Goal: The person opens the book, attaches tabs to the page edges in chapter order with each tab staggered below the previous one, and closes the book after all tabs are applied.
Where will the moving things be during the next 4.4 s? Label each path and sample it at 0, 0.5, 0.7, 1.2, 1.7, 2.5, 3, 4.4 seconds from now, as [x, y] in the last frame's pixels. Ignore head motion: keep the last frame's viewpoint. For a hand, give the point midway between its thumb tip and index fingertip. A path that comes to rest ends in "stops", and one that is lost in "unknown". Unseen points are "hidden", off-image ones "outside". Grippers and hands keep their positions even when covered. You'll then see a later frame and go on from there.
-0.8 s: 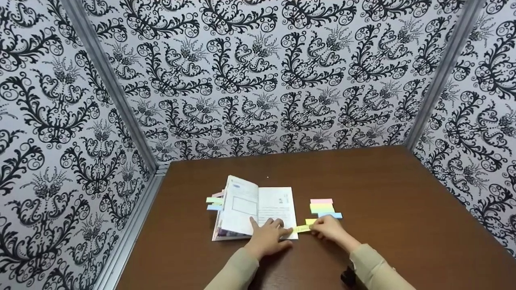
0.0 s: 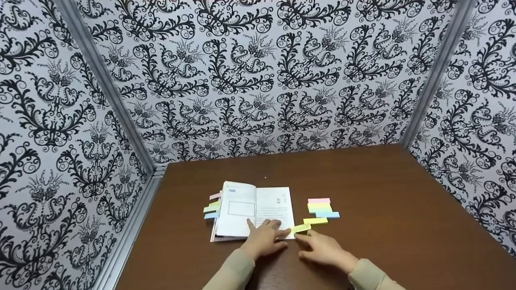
left hand: [291, 240] [296, 235] [297, 238] [297, 236] [293, 240] [269, 236] [255, 229] [247, 234]
right hand: [297, 247] [297, 251] [297, 251] [296, 251] [296, 250] [289, 238] [277, 228] [268, 249]

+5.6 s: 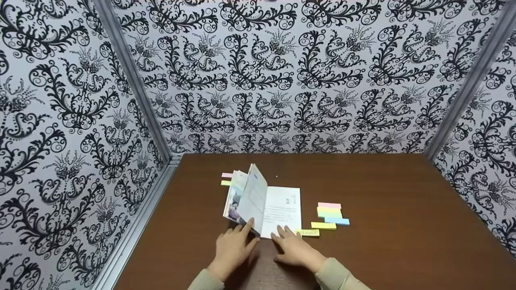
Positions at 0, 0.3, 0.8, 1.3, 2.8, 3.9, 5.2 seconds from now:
white illustrated paperback book: [264, 208] [265, 207] [274, 206] [279, 207] [280, 211] [278, 208] [271, 206]
yellow sticky tab with writing: [309, 233] [309, 233] [309, 233] [309, 233] [309, 233] [308, 227] [300, 225]
left hand: [257, 231] [256, 227] [272, 226] [278, 230] [283, 245] [280, 231] [269, 228]
right hand: [273, 249] [274, 249] [275, 248] [277, 250] [287, 244] [287, 245] [278, 244]

